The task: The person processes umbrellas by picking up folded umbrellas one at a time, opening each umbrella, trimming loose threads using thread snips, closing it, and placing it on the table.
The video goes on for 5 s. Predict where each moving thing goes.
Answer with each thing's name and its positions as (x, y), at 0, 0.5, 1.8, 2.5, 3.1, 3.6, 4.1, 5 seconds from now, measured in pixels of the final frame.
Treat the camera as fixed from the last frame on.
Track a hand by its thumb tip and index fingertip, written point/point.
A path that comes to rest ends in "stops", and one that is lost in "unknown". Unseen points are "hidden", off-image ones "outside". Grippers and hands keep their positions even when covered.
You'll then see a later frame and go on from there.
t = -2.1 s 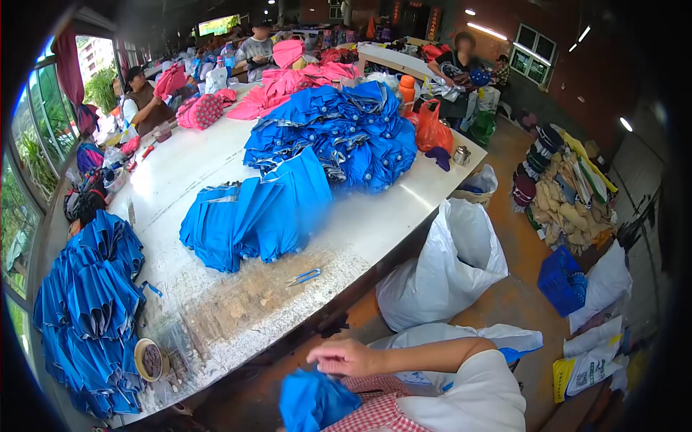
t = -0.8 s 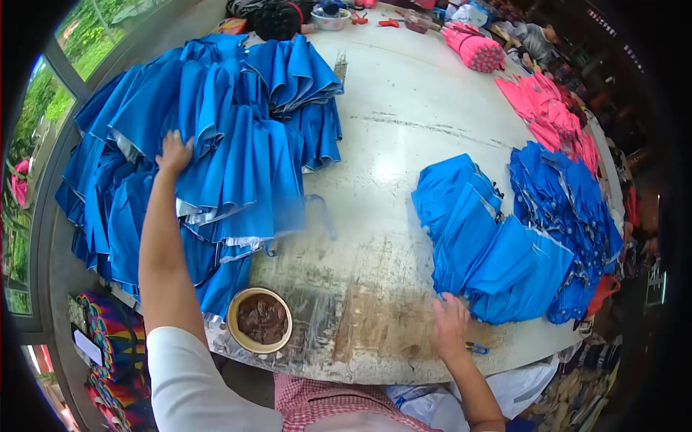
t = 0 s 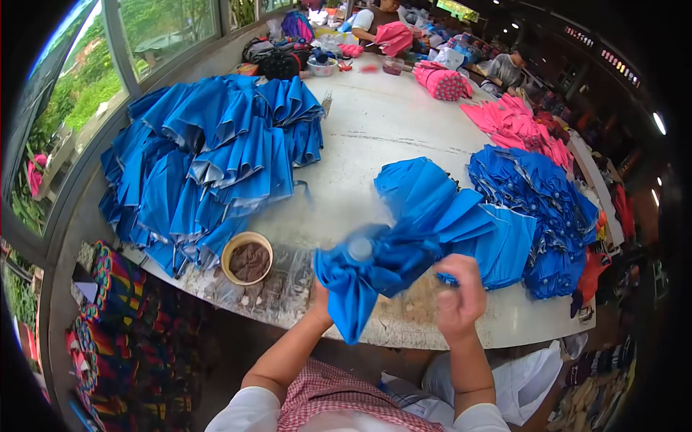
blue folding umbrella: (370, 270) (359, 319) (269, 216) (302, 204) (342, 315) (346, 323) stops
blue thread snips: (453, 316) (453, 316) (453, 316) (453, 316) (453, 316) (453, 316) (450, 318) (375, 374)
left hand: (361, 274)/(351, 248) (370, 381)/(343, 359) (294, 388)/(312, 368) (340, 386)/(360, 366) (319, 401)/(322, 399) (329, 395)/(328, 390) (361, 390)/(353, 384) (353, 386)/(353, 385)
right hand: (445, 287)/(446, 272) (410, 396)/(404, 396) outside outside (342, 411)/(341, 409) (419, 364)/(422, 359) (449, 326)/(449, 323) (375, 379)/(377, 370)

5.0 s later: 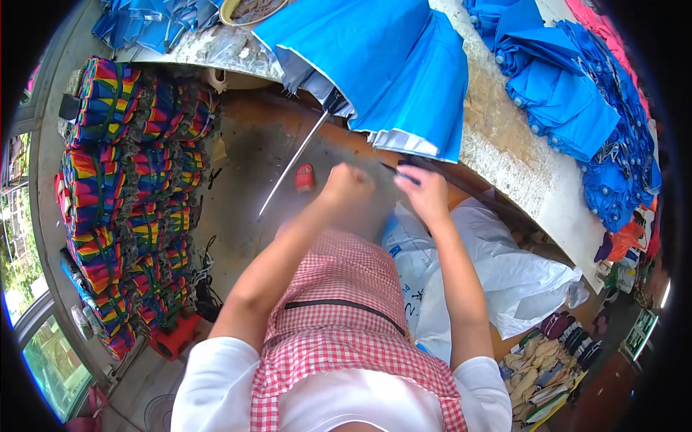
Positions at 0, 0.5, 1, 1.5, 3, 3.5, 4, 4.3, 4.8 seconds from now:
blue folding umbrella: (373, 70) (372, 54) hidden hidden hidden hidden hidden hidden hidden
blue folding umbrella: hidden hidden hidden (521, 32) (439, 171) (409, 85) (415, 97) stops
blue thread snips: (402, 175) (514, 139) (513, 143) (517, 138) (521, 157) stops
left hand: (366, 186)/(367, 184) (386, 58)/(365, 39) unknown
right hand: (401, 182)/(405, 170) (511, 145)/(526, 140) (516, 145)/(530, 143) (515, 121)/(531, 114) (428, 308)/(433, 294) (319, 310)/(315, 301) (323, 293)/(302, 289) (329, 290)/(311, 293) (336, 287)/(318, 291)

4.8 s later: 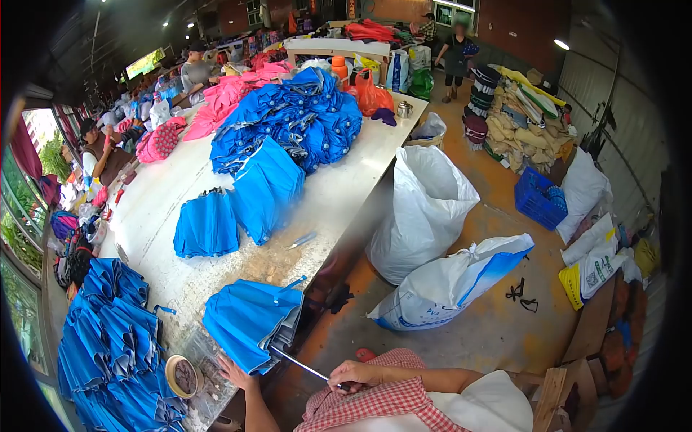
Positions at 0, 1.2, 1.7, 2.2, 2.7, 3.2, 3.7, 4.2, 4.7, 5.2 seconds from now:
blue folding umbrella: (253, 322) (252, 323) (253, 323) (168, 262) (147, 264) (110, 311) (111, 338) (111, 326) (71, 320) (21, 285)
left hand: (249, 357)/(229, 351) (248, 357)/(230, 352) (245, 357)/(228, 351) (245, 357)/(228, 351) (246, 356)/(229, 347) (147, 361)/(151, 349) (149, 382)/(150, 371) (148, 385)/(149, 374) (92, 353)/(97, 343) (27, 307)/(35, 306)
right hand: (329, 382)/(335, 391) (327, 383)/(324, 390) (325, 371)/(317, 377) (306, 368)/(289, 356) (284, 378)/(267, 364) (242, 401)/(230, 384) (242, 416)/(229, 399) (241, 420)/(227, 403) (227, 414)/(210, 402) (257, 350)/(239, 339)

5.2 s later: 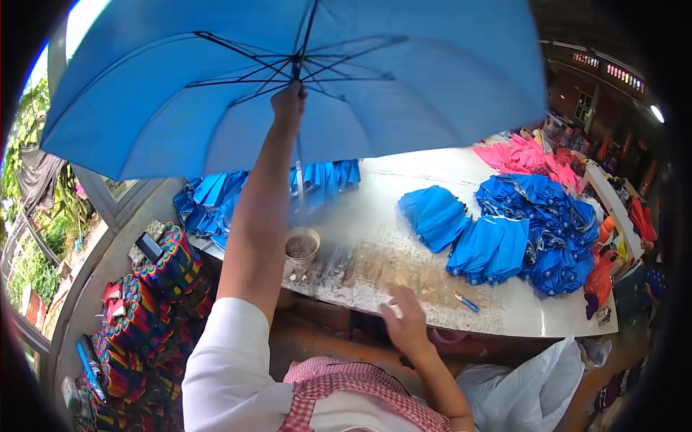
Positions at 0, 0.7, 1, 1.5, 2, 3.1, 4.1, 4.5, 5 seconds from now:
blue folding umbrella: (297, 70) (335, 158) (324, 168) (256, 67) (358, 167) (352, 260) (309, 147) (319, 133) hidden
blue folding umbrella: hidden hidden hidden (441, 225) (441, 225) (441, 225) (441, 225) (441, 221) (389, 281)
left hand: (295, 82)/(302, 90) (232, 100)/(239, 108) (217, 96)/(226, 103) (263, 84)/(276, 92) (357, 202)/(367, 208) (328, 260)/(321, 260) (304, 159)/(302, 149) (315, 158)/(316, 154) (388, 257)/(395, 258)
right hand: (393, 303)/(396, 285) (454, 171)/(453, 174) (444, 164)/(435, 172) (384, 340)/(391, 313) (380, 328)/(377, 312) (385, 371)/(382, 365) (399, 242)/(404, 236) (421, 224)/(428, 223) (426, 280)/(426, 273)

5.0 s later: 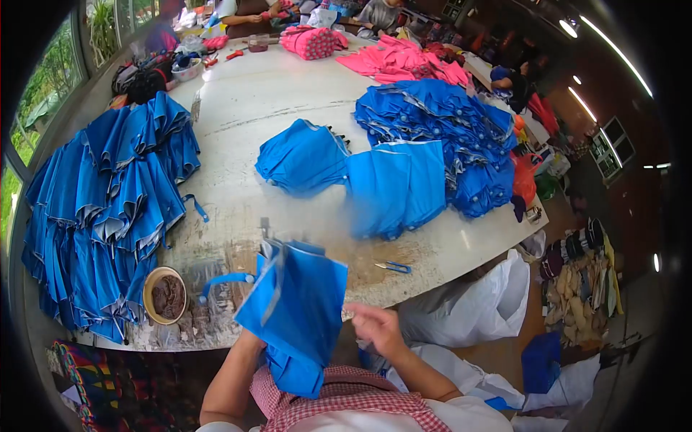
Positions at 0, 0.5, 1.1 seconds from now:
blue folding umbrella: (294, 313) (305, 372) (163, 221)
left hand: (279, 297)/(287, 284) (333, 389)/(339, 363) (317, 397)/(312, 367)
right hand: (353, 328)/(346, 310) (479, 322)/(475, 315) (372, 403)/(364, 388)

